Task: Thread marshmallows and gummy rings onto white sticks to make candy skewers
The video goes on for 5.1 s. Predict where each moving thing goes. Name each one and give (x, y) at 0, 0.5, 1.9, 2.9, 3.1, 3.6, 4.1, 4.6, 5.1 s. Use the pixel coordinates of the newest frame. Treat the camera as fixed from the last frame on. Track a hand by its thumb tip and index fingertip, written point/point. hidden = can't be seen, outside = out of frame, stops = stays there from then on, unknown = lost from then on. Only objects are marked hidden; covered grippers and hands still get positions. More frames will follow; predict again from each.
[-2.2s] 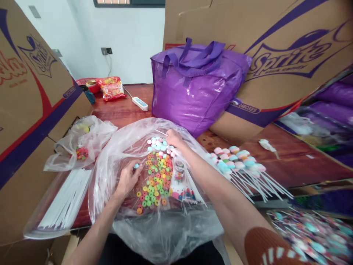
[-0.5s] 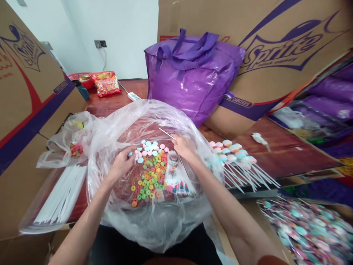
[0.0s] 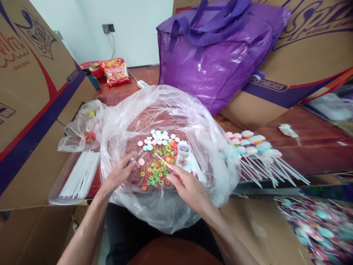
white stick: (167, 163) (163, 174) (158, 176) (176, 166) (175, 169) (177, 171) (178, 172) (176, 172) (167, 175)
blue marshmallow: (132, 159) (141, 159) (144, 164) (172, 161) (171, 164) (173, 166) (174, 166) (172, 166) (162, 171)
left hand: (138, 161)/(139, 154) (141, 160)/(143, 158) (145, 167)/(146, 160) (156, 159)/(161, 158) (155, 159)/(159, 159) (161, 159)/(166, 157) (153, 156)/(154, 157) (154, 162)/(159, 163) (153, 162)/(151, 159)
right hand: (170, 175)/(165, 167) (172, 179)/(163, 176) (165, 181)/(156, 180) (176, 169)/(170, 166) (179, 171)/(172, 170) (181, 173)/(175, 173) (181, 174)/(175, 174) (179, 174)/(174, 176) (171, 178)/(165, 178)

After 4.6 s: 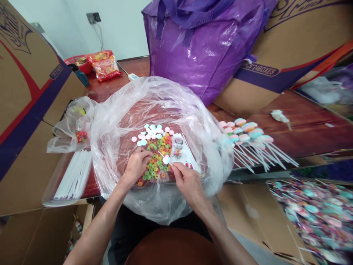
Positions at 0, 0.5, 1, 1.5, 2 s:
white stick: (171, 165) (162, 168) (158, 168) stops
blue marshmallow: (167, 160) (157, 165) (153, 165) stops
left hand: (149, 157)/(154, 157) (147, 157)/(145, 154) (143, 158)/(141, 154) (143, 156)/(144, 154) (142, 158)/(139, 151)
right hand: (174, 167)/(169, 169) (166, 171)/(160, 172) (162, 173)/(156, 172) (161, 172)/(154, 172) (160, 173)/(155, 175)

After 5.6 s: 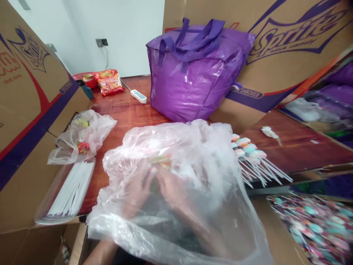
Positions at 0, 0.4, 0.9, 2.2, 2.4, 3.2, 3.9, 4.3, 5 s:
large clear plastic bag: (175, 191) (195, 191) (164, 164) (167, 178) (167, 178) (164, 181) (160, 174) (162, 172) (162, 172)
white stick: (157, 174) (159, 179) (162, 185) (162, 185) (162, 185) (162, 185) (162, 185) (162, 185) (177, 182)
blue marshmallow: hidden hidden (150, 176) (150, 176) (150, 176) (150, 176) (150, 176) (150, 176) (171, 176)
orange-red gummy ring: hidden hidden hidden (148, 173) (148, 173) hidden hidden hidden (167, 173)
blue marshmallow: hidden hidden (144, 171) (144, 171) (144, 171) (144, 171) (144, 171) (144, 171) (163, 169)
right hand: (160, 177)/(150, 171) (206, 205)/(187, 192) (170, 122)/(166, 112) (155, 126)/(155, 125) unknown

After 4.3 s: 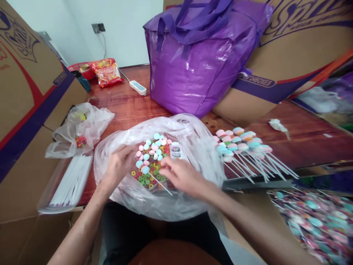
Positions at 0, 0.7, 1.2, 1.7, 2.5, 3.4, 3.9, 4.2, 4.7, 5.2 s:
white stick: (157, 181) (175, 176) (172, 184) (175, 184) (166, 181) (162, 181) (160, 183) (165, 176) (166, 179) (164, 181)
blue marshmallow: (146, 170) (168, 170) (165, 181) (168, 181) (160, 176) (157, 176) (156, 177) (161, 171) (161, 174) (159, 175)
orange-red gummy ring: hidden (165, 167) (161, 180) (163, 179) (157, 173) (154, 173) (154, 174) (158, 168) (158, 171) (156, 172)
blue marshmallow: (140, 164) (161, 164) (155, 179) (158, 177) (152, 169) (149, 169) (152, 171) (155, 165) (154, 167) (151, 169)
left hand: (133, 152)/(137, 148) (143, 159)/(146, 161) (144, 169)/(145, 172) (146, 176)/(151, 174) (149, 167)/(147, 164) (148, 163)/(149, 163) (152, 166)/(153, 168) (142, 158)/(143, 157) (140, 154)/(139, 156) (139, 156)/(140, 150)
right hand: (162, 168)/(163, 169) (182, 181)/(176, 179) (175, 184)/(171, 184) (179, 186)/(175, 187) (171, 183)/(166, 187) (167, 182)/(164, 187) (161, 184)/(156, 189) (167, 176)/(163, 181) stops

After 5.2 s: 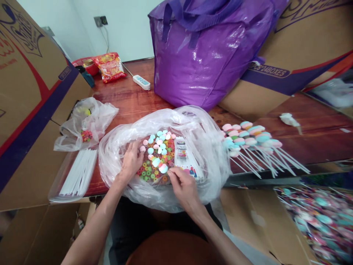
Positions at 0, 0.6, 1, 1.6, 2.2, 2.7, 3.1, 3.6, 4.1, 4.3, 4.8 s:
white stick: (168, 174) (166, 171) (165, 171) (163, 172) (214, 156) hidden hidden hidden hidden hidden hidden
blue marshmallow: (164, 169) (162, 167) (161, 166) (159, 167) (207, 150) hidden hidden hidden hidden hidden hidden
orange-red gummy ring: (161, 166) (159, 164) (159, 163) (157, 164) (203, 147) hidden hidden hidden hidden hidden hidden
blue marshmallow: (156, 162) (155, 160) (155, 159) (154, 161) (198, 144) hidden hidden hidden hidden hidden hidden
pink marshmallow: (142, 149) (146, 151) (149, 153) (151, 155) (192, 138) hidden hidden hidden hidden hidden hidden
white stick: hidden hidden hidden hidden hidden hidden hidden hidden (187, 158) (175, 162) (168, 168)
pink marshmallow: hidden hidden hidden hidden hidden (144, 142) (144, 145) (145, 148) (152, 159) (149, 157) (150, 156)
left hand: (143, 150)/(145, 144) (150, 155)/(149, 147) (150, 157)/(151, 149) (151, 158)/(152, 152) (151, 152)/(149, 141) (143, 142)/(145, 138) (145, 143)/(144, 143) (146, 148)/(147, 146) (153, 160)/(154, 159) (150, 158)/(151, 156) (156, 167)/(160, 160)
right hand: (170, 172)/(167, 177) (169, 171)/(165, 174) (167, 171)/(163, 174) (165, 170)/(160, 175) (219, 157)/(211, 161) (247, 146)/(245, 145) (202, 160)/(195, 156) (194, 155)/(192, 158) (195, 168)/(191, 167) (181, 171)/(177, 174) (177, 175)/(173, 180)

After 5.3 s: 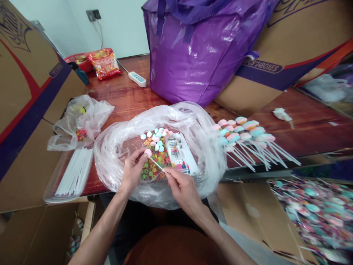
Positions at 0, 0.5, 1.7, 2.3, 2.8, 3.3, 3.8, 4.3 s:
white stick: (161, 168) (157, 171) (168, 168) (167, 170) (162, 171) (159, 174) (167, 170) (169, 170)
pink marshmallow: (148, 152) (147, 156) (164, 162) (162, 164) (156, 165) (156, 172) (164, 165) (164, 166)
yellowish gummy ring: hidden hidden hidden (151, 156) (150, 160) (151, 166) (160, 161) (160, 161)
left hand: (147, 154)/(148, 149) (148, 158)/(147, 153) (149, 161)/(152, 162) (150, 158)/(150, 156) (152, 160)/(149, 156) (154, 165)/(149, 156) (145, 156)/(146, 152) (152, 146)/(156, 142)
right hand: (169, 173)/(161, 171) (161, 174)/(153, 170) (171, 170)/(165, 169) (170, 173)/(164, 172) (166, 174)/(159, 173) (161, 174)/(156, 179) (170, 170)/(166, 175) (170, 170)/(166, 175)

